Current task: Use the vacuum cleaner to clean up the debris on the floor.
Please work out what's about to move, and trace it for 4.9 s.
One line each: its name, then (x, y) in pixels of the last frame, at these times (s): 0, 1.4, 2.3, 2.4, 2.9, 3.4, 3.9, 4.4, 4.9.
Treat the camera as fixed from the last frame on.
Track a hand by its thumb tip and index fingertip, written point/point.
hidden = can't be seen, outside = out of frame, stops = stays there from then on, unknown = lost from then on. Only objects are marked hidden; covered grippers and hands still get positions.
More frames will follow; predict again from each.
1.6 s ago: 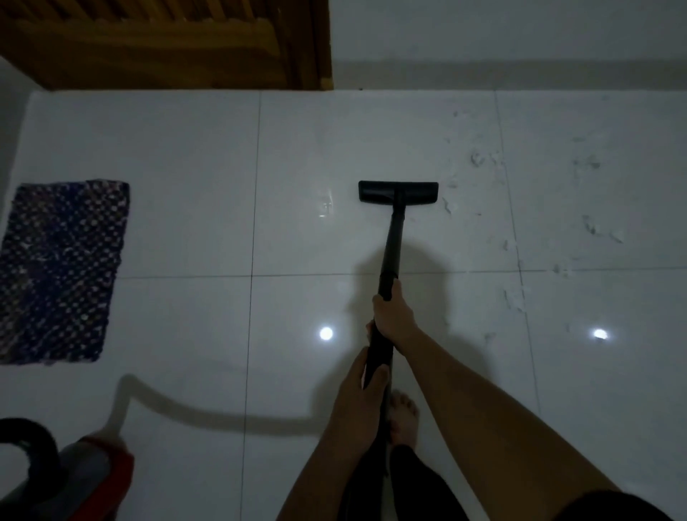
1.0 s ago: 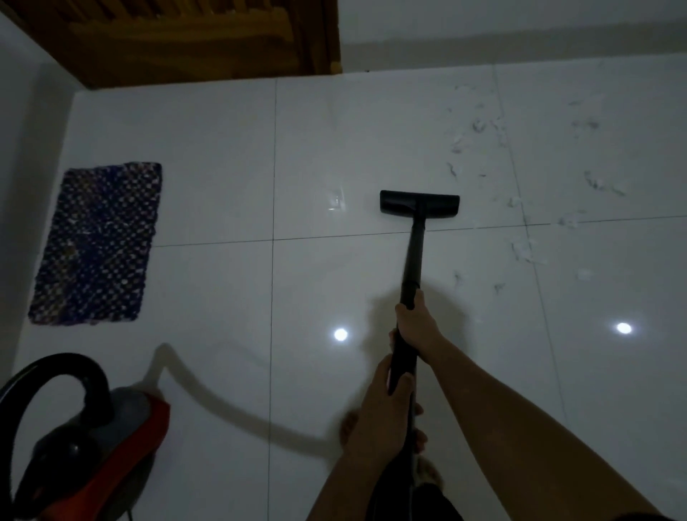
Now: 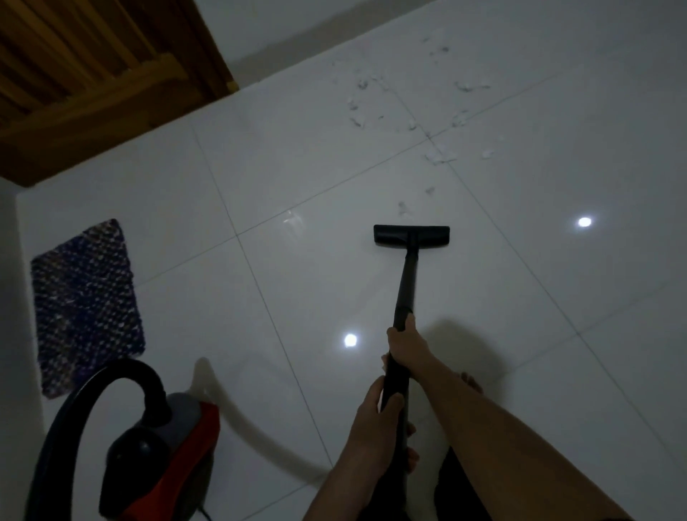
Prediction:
black vacuum tube with floor nozzle and hose: (403, 317) (385, 152) (344, 46) (343, 34) (341, 14) outside (383, 19) (396, 83) (411, 132)
left hand: (401, 391)/(403, 372) (404, 179)/(399, 180) (352, 50)/(350, 53) (349, 37)/(348, 42) (344, 16)/(346, 18) (371, 1)/(373, 2) (385, 25)/(384, 15) (394, 93)/(397, 94) (415, 156)/(415, 152)
right hand: (391, 336)/(401, 316) (379, 180)/(389, 166) (342, 70)/(352, 63) (340, 57)/(351, 51) (337, 35)/(347, 31) (364, 22)/(374, 20) (379, 44)/(391, 41) (389, 105)/(404, 101) (404, 152)/(412, 146)

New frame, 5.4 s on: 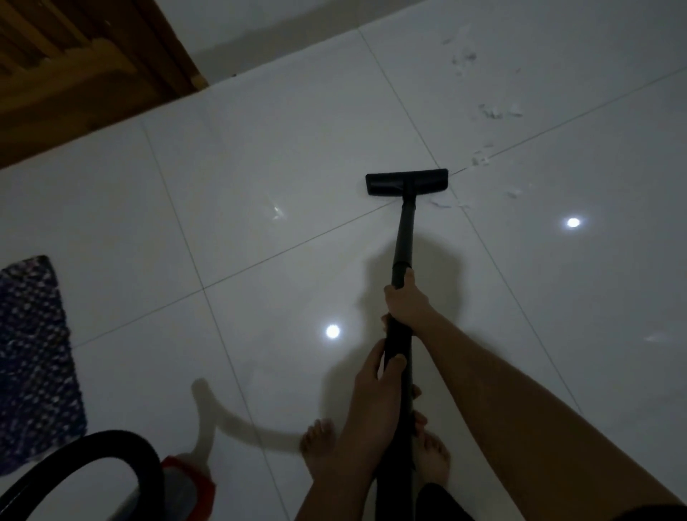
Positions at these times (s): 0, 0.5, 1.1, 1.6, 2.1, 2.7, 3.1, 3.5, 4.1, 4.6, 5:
black vacuum tube with floor nozzle and hose: (400, 276) (345, 226) (377, 259) (437, 294) (527, 300) (548, 271) (559, 308) (555, 349) (554, 324) (535, 232) (514, 153)
left hand: (402, 352)/(402, 329) (334, 285)/(338, 269) (370, 336)/(374, 313) (431, 371)/(433, 351) (533, 366)/(520, 351) (558, 336)/(544, 324) (570, 385)/(563, 365) (555, 440)/(543, 408) (555, 398)/(543, 377) (546, 288)/(530, 280) (518, 195)/(507, 192)
right hand: (386, 287)/(408, 264) (340, 236)/(358, 223) (371, 270)/(389, 253) (420, 301)/(441, 285) (502, 307)/(526, 296) (514, 282)/(537, 266) (528, 313)/(547, 301) (524, 346)/(547, 336) (522, 324)/(542, 313) (510, 247)/(523, 230) (491, 172)/(511, 160)

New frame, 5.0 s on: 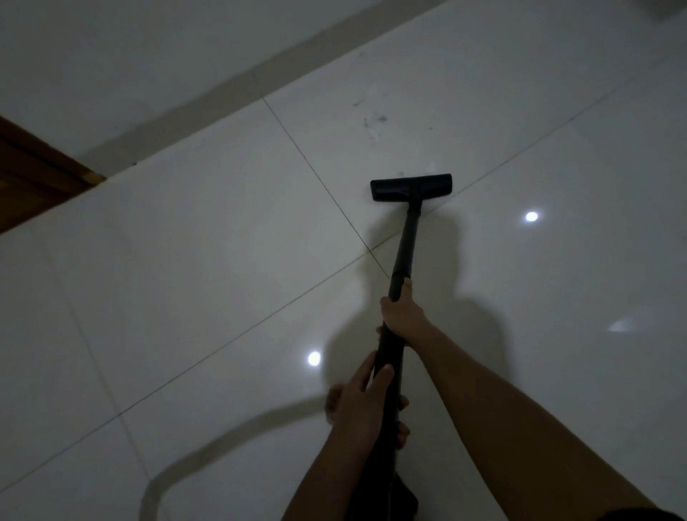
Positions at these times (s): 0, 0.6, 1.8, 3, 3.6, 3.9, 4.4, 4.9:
black vacuum tube with floor nozzle and hose: (398, 287) (371, 208) (391, 85) (419, 36) (430, 54) (418, 71) (373, 82) (405, 110)
left hand: (391, 368)/(389, 347) (365, 261)/(368, 245) (402, 114)/(394, 112) (427, 59)/(433, 49) (437, 76)/(430, 75) (426, 98)/(426, 85) (385, 109)/(384, 90) (397, 136)/(390, 129)
right hand: (383, 299)/(407, 274) (356, 229)/(379, 209) (381, 108)/(394, 93) (407, 64)/(419, 53) (417, 80)/(431, 70) (406, 96)/(421, 86) (362, 113)/(377, 98) (390, 133)/(412, 124)

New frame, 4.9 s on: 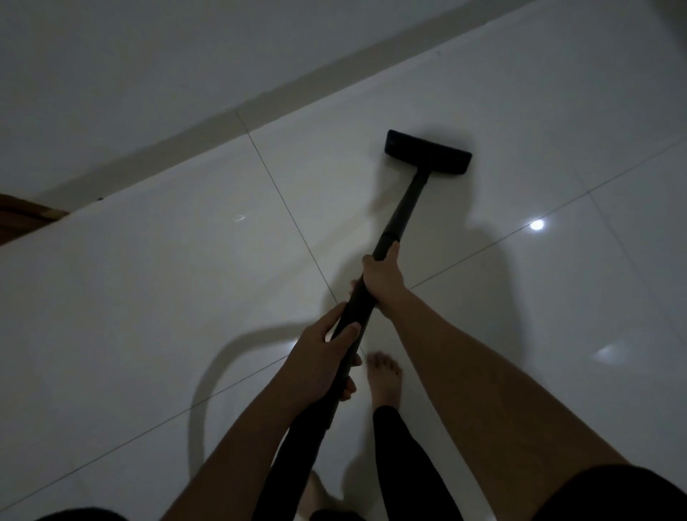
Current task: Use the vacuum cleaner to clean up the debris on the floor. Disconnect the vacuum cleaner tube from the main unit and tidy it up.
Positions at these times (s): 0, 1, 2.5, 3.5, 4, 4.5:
black vacuum tube with floor nozzle and hose: (383, 249) (310, 306) (196, 334) outside outside outside
left hand: (360, 321)/(358, 292) (278, 330)/(282, 320) (168, 390)/(80, 409) outside outside outside
right hand: (367, 258)/(396, 238) (318, 279)/(356, 270) (203, 347)/(199, 318) outside outside outside

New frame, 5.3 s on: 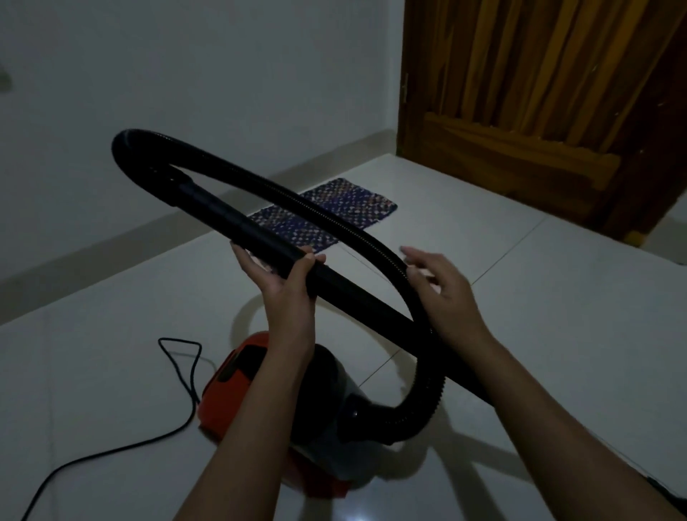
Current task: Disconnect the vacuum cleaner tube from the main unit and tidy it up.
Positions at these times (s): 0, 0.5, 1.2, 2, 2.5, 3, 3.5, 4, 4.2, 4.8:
black vacuum tube with floor nozzle and hose: (376, 315) (383, 313) (378, 289) (364, 278) (362, 278) (366, 277) (365, 278) (370, 278) (374, 276) (379, 278)
left hand: (314, 257)/(241, 228) (345, 256)/(252, 221) (342, 245)/(255, 217) (325, 251)/(251, 223) (215, 346)/(208, 348) (230, 361)/(227, 361) (241, 365)/(238, 359) stops
right hand: (407, 269)/(397, 248) (408, 263)/(412, 243) (363, 307)/(400, 232) (356, 300)/(376, 235) (355, 302)/(374, 236) (356, 300)/(375, 237) (355, 299)/(369, 240) (358, 300)/(374, 237) (360, 301)/(379, 236) (364, 301)/(384, 236)

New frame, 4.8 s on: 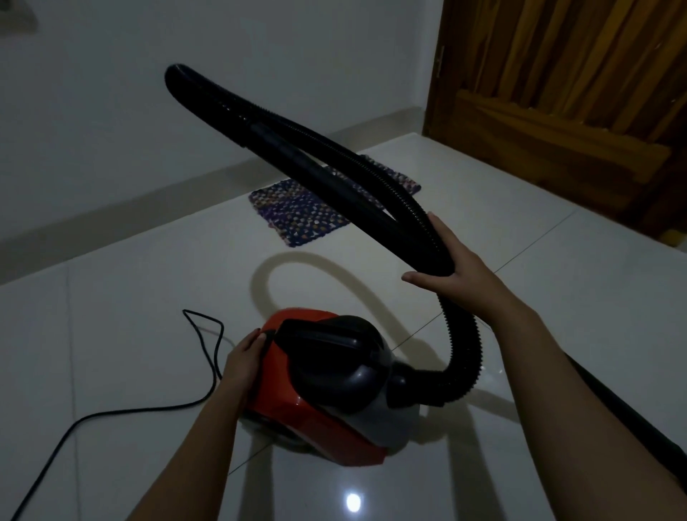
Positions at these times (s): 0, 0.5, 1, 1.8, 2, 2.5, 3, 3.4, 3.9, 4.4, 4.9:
black vacuum tube with floor nozzle and hose: (416, 251) (424, 252) (421, 241) outside outside outside outside outside (342, 20) (344, 32) (339, 33)
red and black vacuum cleaner body: (330, 382) (330, 382) (313, 365) outside outside outside (281, 1) (301, 75) (299, 113) (303, 117) (303, 118)
left hand: (265, 332)/(263, 328) (350, 330)/(348, 300) (342, 358)/(345, 335) outside outside outside (285, 37)/(282, 35) (289, 93)/(283, 87) (291, 121)/(285, 113) (301, 124)/(299, 117) (304, 123)/(300, 118)
right hand: (401, 274)/(424, 208) (406, 278)/(432, 209) (411, 274)/(429, 197) outside outside outside outside outside (335, 29)/(346, 8) (337, 32)/(356, 27) (332, 32)/(336, 28)

